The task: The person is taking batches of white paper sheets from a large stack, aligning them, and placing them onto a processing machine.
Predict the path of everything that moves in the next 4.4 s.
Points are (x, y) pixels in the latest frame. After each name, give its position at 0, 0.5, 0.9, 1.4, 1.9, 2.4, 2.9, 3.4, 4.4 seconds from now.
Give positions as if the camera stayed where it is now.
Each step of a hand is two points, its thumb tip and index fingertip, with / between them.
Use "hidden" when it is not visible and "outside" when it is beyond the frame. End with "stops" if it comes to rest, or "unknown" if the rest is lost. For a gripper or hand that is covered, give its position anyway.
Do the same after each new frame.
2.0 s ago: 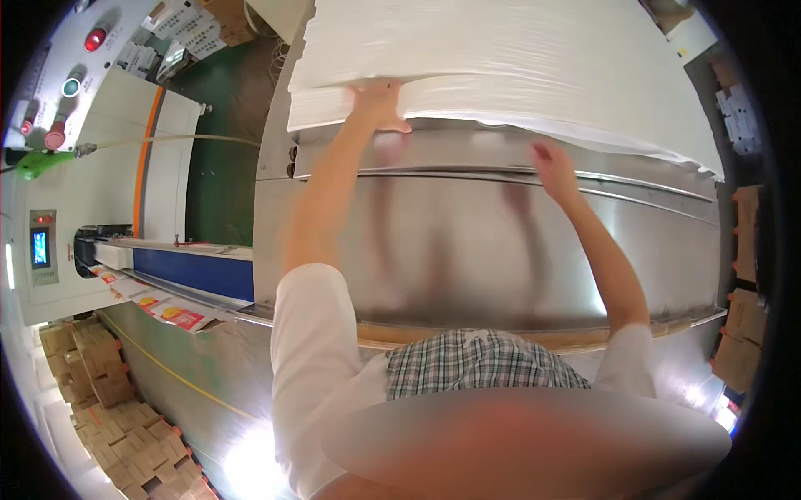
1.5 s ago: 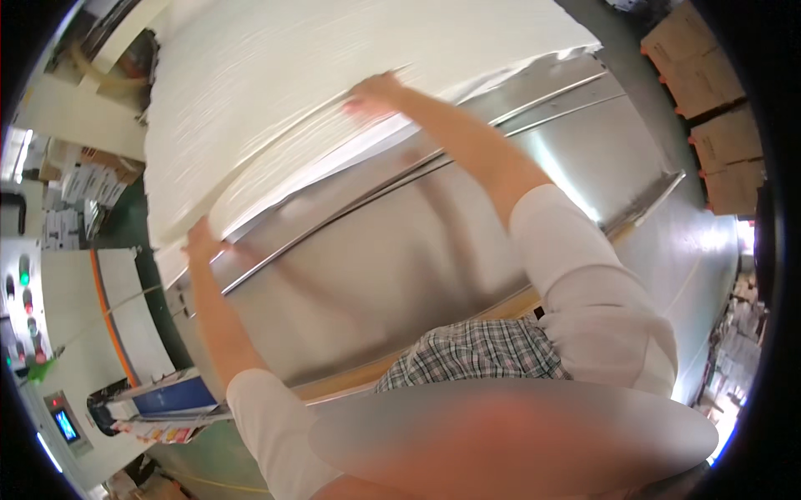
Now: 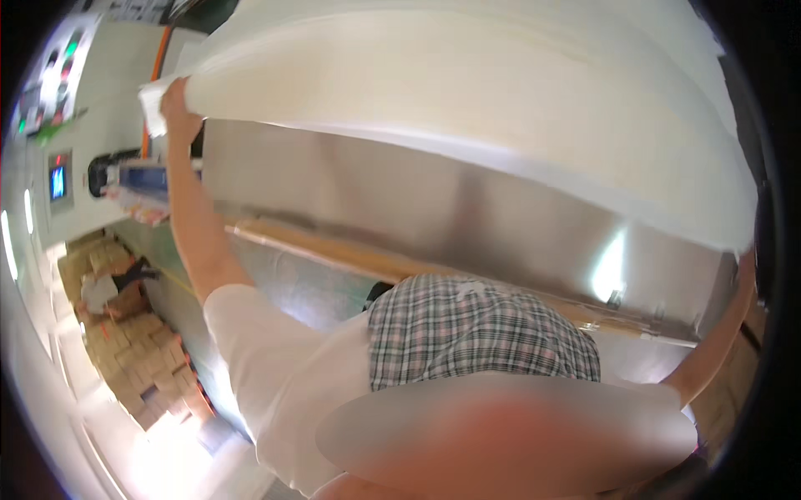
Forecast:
long bundle of white paper sheets: (457, 85) (433, 232) (450, 197) (447, 171) (431, 150) (438, 150) (403, 147) (445, 170) (529, 186)
left hand: (202, 100)/(191, 74) (245, 193)/(241, 173) (242, 155)/(259, 139) (299, 125)/(307, 116) (329, 163)/(324, 150) (248, 132)/(238, 123) (233, 134)/(230, 121) (261, 130)/(259, 134) (327, 139)/(322, 140)
right hand: (738, 224)/(751, 202) (664, 312)/(679, 296) (695, 286)/(691, 254) (684, 208)/(677, 205) (489, 178)/(482, 148) (355, 163)/(351, 144) (270, 161)/(266, 156) (366, 179)/(361, 168) (711, 251)/(719, 249)

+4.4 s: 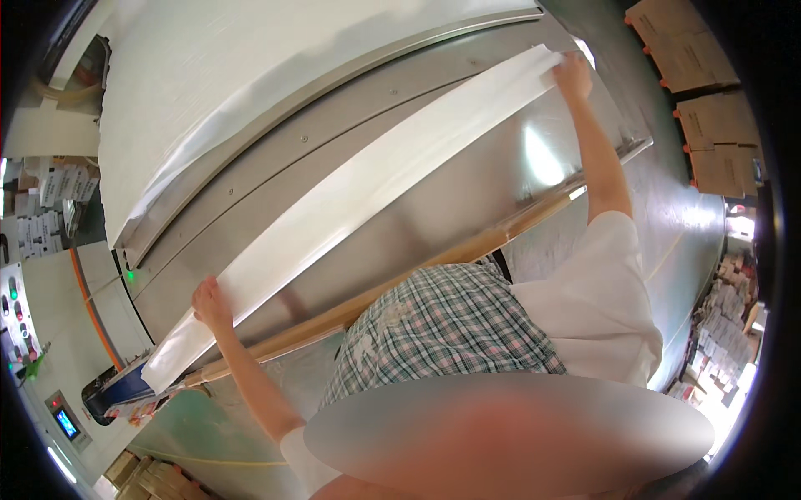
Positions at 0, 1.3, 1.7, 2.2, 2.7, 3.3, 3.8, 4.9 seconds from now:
long bundle of white paper sheets: (363, 185) (266, 285) (228, 318) (175, 359) (153, 372) (127, 386) stops
left hand: (210, 279)/(212, 282) (232, 317)/(217, 315) (233, 320)/(222, 319) (235, 337)/(218, 329) (188, 356)/(178, 349) (113, 239)/(113, 236) (112, 226)/(117, 222) (168, 221)/(149, 192)
right hand: (562, 64)/(566, 55) (439, 189)/(426, 172) (383, 223)/(374, 206) (264, 295)/(267, 277) (221, 324)/(219, 309) (252, 219)/(254, 215) (252, 221)/(253, 220) (147, 206)/(148, 191)

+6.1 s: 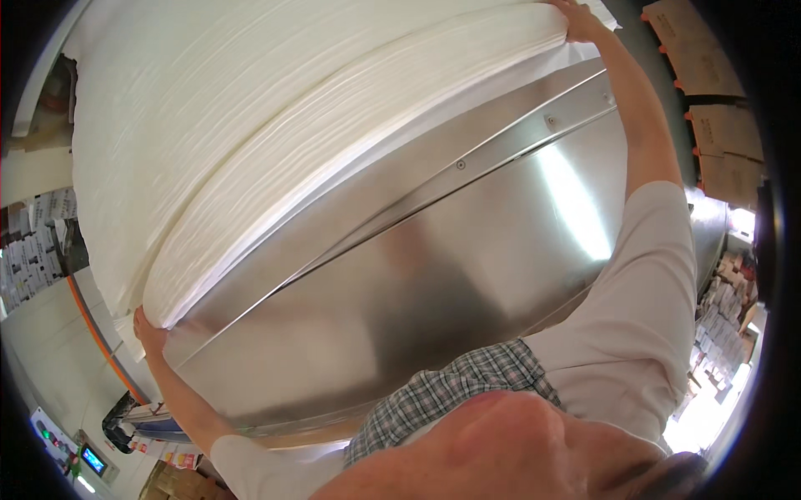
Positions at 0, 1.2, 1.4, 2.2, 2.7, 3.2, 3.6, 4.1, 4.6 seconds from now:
long bundle of white paper sheets: (332, 131) (416, 368) (411, 361) (357, 324) (297, 365) (269, 382) (263, 367) (253, 367) (249, 358)
left hand: (165, 325)/(142, 302) (239, 421)/(219, 414) (238, 424)/(217, 407) (212, 392)/(205, 381) (294, 403)/(281, 396) (258, 390)/(240, 381) (170, 374)/(162, 370) (188, 360)/(189, 351) (170, 374)/(184, 373)
right hand: (569, 43)/(544, 3) (654, 214)/(650, 193) (657, 217)/(647, 195) (630, 131)/(624, 122) (341, 330)/(335, 314) (255, 399)/(247, 398) (241, 395)/(227, 400) (225, 404)/(218, 409) (218, 403)/(205, 412)

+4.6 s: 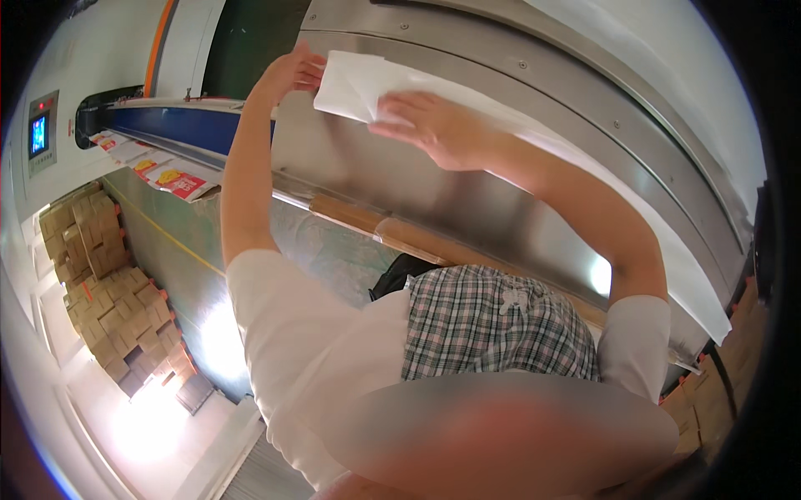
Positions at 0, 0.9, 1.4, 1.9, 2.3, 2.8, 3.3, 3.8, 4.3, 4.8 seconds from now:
long bundle of white paper sheets: (532, 144) (535, 145) (527, 153) (550, 197) (552, 172) (581, 197) (524, 167) (468, 151) (316, 127) (113, 111)
left hand: (315, 55)/(323, 75) (360, 118)/(362, 115) (297, 97)/(297, 93) (329, 97)/(324, 94) (320, 99)/(311, 96) (498, 144)/(472, 134) (464, 148)/(446, 127) (490, 198)/(477, 182) (503, 227)/(503, 208) (411, 61)/(408, 50)
right hand: (409, 138)/(371, 129) (360, 91)/(373, 88) (368, 82)/(374, 55) (613, 244)/(617, 231) (698, 269)/(701, 262) (726, 265)/(726, 263) (704, 254)/(705, 247) (642, 275)/(645, 249) (526, 215)/(535, 185) (619, 158)/(630, 149)

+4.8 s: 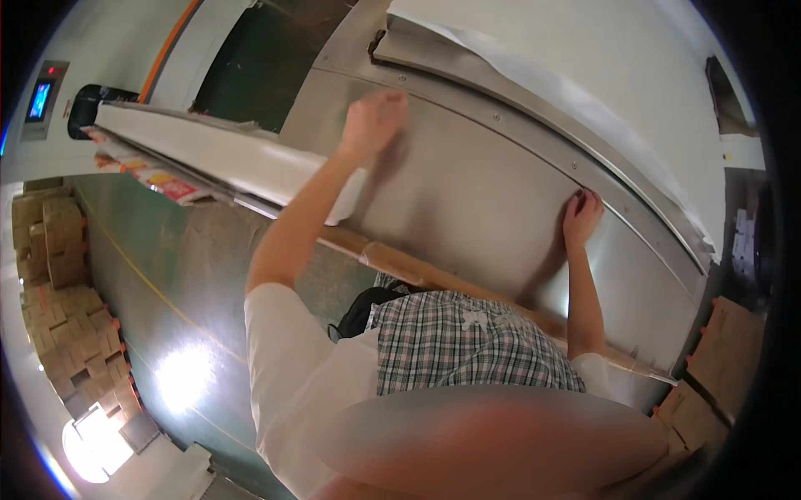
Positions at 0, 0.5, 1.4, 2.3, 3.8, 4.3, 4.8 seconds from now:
long bundle of white paper sheets: hidden hidden hidden (561, 93) (646, 188) (650, 233) (595, 271)
left hand: (406, 107)/(403, 99) (410, 27)/(414, 30) outside (497, 79)/(505, 38) (359, 56)/(371, 23) (386, 79)/(401, 37) (377, 184)/(384, 152)
right hand: (575, 197)/(584, 188) (579, 205)/(587, 196) (578, 205)/(586, 196) (578, 161)/(581, 150) (710, 273)/(724, 257) (706, 306)/(713, 296) (672, 331)/(681, 319)

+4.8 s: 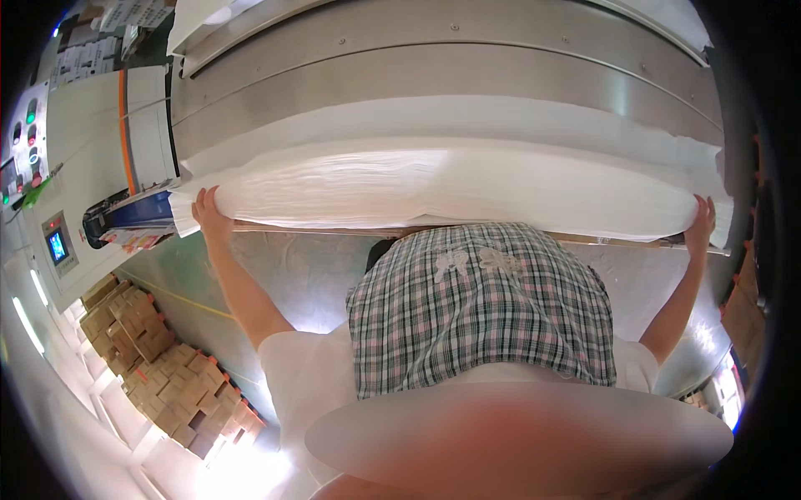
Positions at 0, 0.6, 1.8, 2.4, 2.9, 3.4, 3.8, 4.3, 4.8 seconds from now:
long bundle of white paper sheets: (451, 177) (433, 134) (334, 151) (415, 179) (453, 160) (462, 160) (381, 155) (325, 204) (305, 209)
left hand: (227, 205)/(215, 186) (226, 155)/(236, 146) (173, 193)/(167, 194) (234, 181)/(236, 188) (247, 177)/(237, 170) (278, 169)/(268, 162) (279, 173)/(273, 164) (264, 211)/(247, 201) (270, 209)/(254, 200)
right hand: (694, 215)/(701, 194) (703, 180)/(689, 154) (375, 160)/(352, 145) (503, 168)/(499, 154) (676, 177)/(681, 166) (682, 155)/(686, 148) (672, 131)/(670, 122) (573, 206)/(565, 171) (393, 192)/(375, 155)

